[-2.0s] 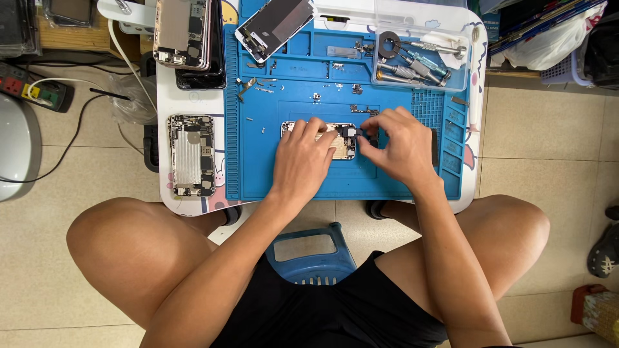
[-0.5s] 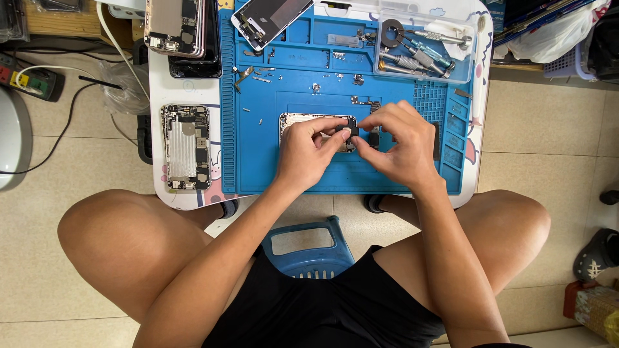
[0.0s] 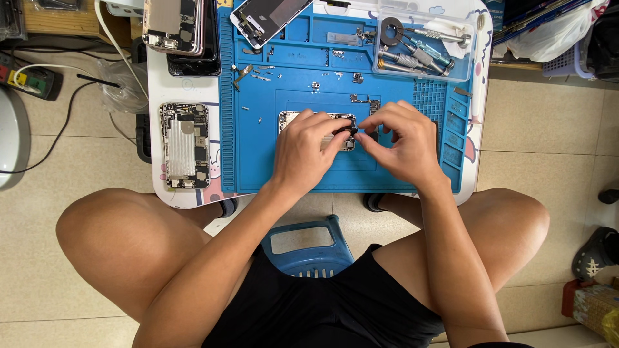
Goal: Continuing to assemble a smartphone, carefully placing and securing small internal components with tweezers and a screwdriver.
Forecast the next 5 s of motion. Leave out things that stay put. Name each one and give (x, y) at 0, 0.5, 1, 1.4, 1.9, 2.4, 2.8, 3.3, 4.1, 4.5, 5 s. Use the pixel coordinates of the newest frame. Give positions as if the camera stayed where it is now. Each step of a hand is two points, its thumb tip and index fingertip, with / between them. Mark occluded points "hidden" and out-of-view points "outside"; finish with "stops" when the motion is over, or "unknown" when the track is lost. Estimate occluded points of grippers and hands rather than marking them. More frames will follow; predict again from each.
left hand: (345, 130)/(349, 121) (346, 133)/(349, 127) (345, 132)/(346, 126) (347, 131)/(350, 125) (350, 133)/(353, 134) (350, 137)/(354, 136) (349, 137)/(353, 135) (352, 137)/(354, 138) (354, 133)/(358, 127) (352, 130)/(351, 119) (350, 132)/(353, 120)
right hand: (358, 132)/(360, 128) (359, 133)/(360, 129) (359, 131)/(357, 132) (362, 131)/(363, 129) (360, 137)/(365, 139) (363, 137)/(366, 138) (363, 136)/(365, 135) (362, 131)/(365, 137) (370, 131)/(371, 131) (382, 125)/(375, 126) (361, 136)/(365, 120)

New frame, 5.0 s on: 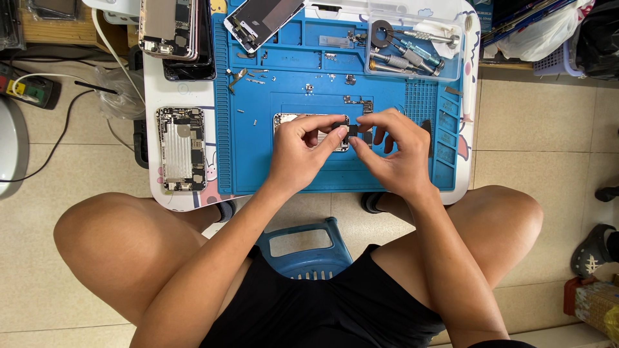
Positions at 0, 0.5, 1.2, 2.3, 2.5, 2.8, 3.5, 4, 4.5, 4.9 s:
small black and silver camera module: (349, 130) (347, 131) (347, 132) (343, 156) (343, 153) (340, 142) (337, 129) (345, 125) (339, 124) (338, 122)
left hand: (342, 131)/(345, 119) (341, 134)/(343, 123) (343, 131)/(347, 121) (343, 151)/(349, 147) (343, 150)/(349, 144) (338, 139)/(344, 132) (331, 132)/(337, 121) (330, 131)/(333, 127) (328, 132)/(328, 134) (326, 132)/(325, 128)
right hand: (353, 135)/(356, 119) (352, 136)/(354, 128) (354, 140)/(353, 130) (359, 154)/(349, 161) (360, 152)/(349, 157) (355, 149)/(351, 153) (355, 140)/(355, 120) (358, 127)/(358, 127) (351, 127)/(350, 124) (349, 125)/(347, 123)

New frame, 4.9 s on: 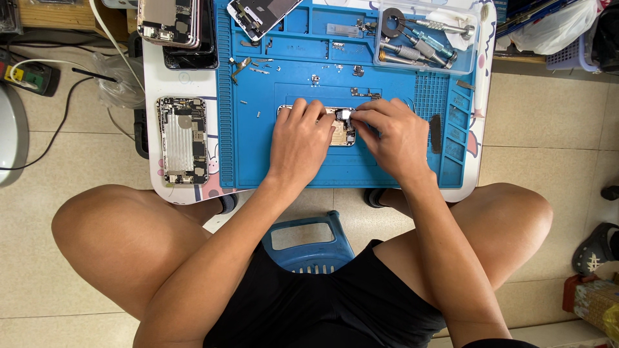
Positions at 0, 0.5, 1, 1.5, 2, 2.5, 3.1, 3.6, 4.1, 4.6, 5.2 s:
light blue precision screwdriver: (436, 44) (436, 44) (436, 44) (436, 44) (436, 44) (436, 44) (436, 44) (436, 44) (438, 37) (481, 37) (434, 121)
left hand: (331, 124)/(331, 120) (331, 124)/(332, 116) (331, 123)/(332, 117) (333, 121)/(336, 120) (337, 120)/(337, 120) (338, 110)/(337, 122) (339, 116)/(342, 119) (333, 113)/(343, 113) (334, 124)/(345, 113) (340, 120)/(350, 112) (357, 151)/(354, 155)
right hand: (356, 118)/(354, 116) (351, 119)/(350, 118) (347, 123)/(347, 116) (350, 122)/(352, 120) (357, 116)/(354, 115) (356, 113)/(348, 100) (381, 113)/(367, 109) (447, 60)/(450, 58) (446, 46)/(450, 40) (478, 40)/(482, 33) (432, 118)/(433, 113)

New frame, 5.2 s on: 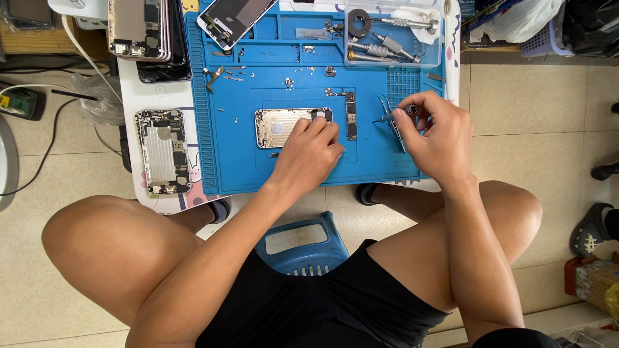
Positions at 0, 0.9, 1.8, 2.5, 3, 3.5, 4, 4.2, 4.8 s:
light blue precision screwdriver: (399, 114) (424, 106) (386, 128) (384, 128) (391, 127) (374, 116) (358, 118) (350, 123) (346, 122)
left hand: (337, 150)/(333, 154) (334, 118)/(336, 118) (326, 122)/(335, 123) (329, 124)/(338, 123) (330, 122)/(336, 116) (318, 121)/(319, 119) stops
right hand: (401, 111)/(402, 107) (397, 103)/(403, 103) (357, 125)/(365, 123) (356, 126)/(364, 124) (360, 123)/(368, 123) (353, 115)/(356, 117) (343, 120)/(346, 119) (337, 123)/(337, 125) (332, 123)/(334, 124)

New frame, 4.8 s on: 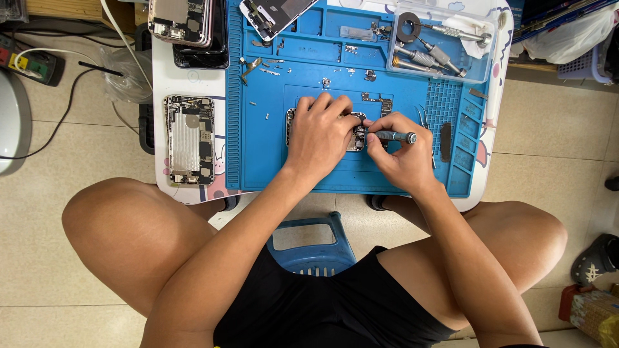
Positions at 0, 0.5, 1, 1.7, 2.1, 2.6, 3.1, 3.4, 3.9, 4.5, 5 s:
light blue precision screwdriver: (390, 135) (387, 138) (381, 137) (365, 131) hidden hidden hidden hidden hidden hidden hidden
left hand: (352, 122)/(353, 126) (353, 121)/(353, 127) (354, 121)/(354, 126) (353, 123)/(353, 129) (351, 125)/(352, 129) (350, 124)/(351, 128) (347, 128)/(350, 127) (347, 127)/(349, 124) (344, 123)/(345, 123) (341, 131)/(342, 120) (339, 132)/(341, 122)
right hand: (369, 132)/(371, 133) (367, 133)/(368, 134) (364, 134)/(364, 135) (370, 116)/(366, 116) (367, 120)/(366, 121) (372, 120)/(372, 117) (367, 123)/(370, 121) (366, 125)/(366, 123) (371, 125)/(373, 121) stops

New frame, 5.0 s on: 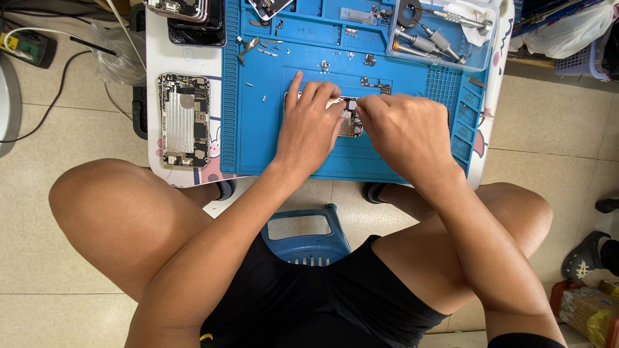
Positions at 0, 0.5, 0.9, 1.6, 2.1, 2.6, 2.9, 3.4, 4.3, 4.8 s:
light blue precision screwdriver: hidden hidden hidden (404, 113) (399, 114) (396, 105) (381, 107) (373, 103) (377, 136) (374, 130)
right hand: (369, 107)/(374, 109) (370, 107)/(373, 106) (366, 111)/(367, 104) (399, 105)/(401, 93) (387, 112)/(392, 106) (382, 97)/(378, 106) (369, 99)/(370, 104) (357, 97)/(360, 105) (367, 128)/(367, 126) (363, 123)/(366, 122)

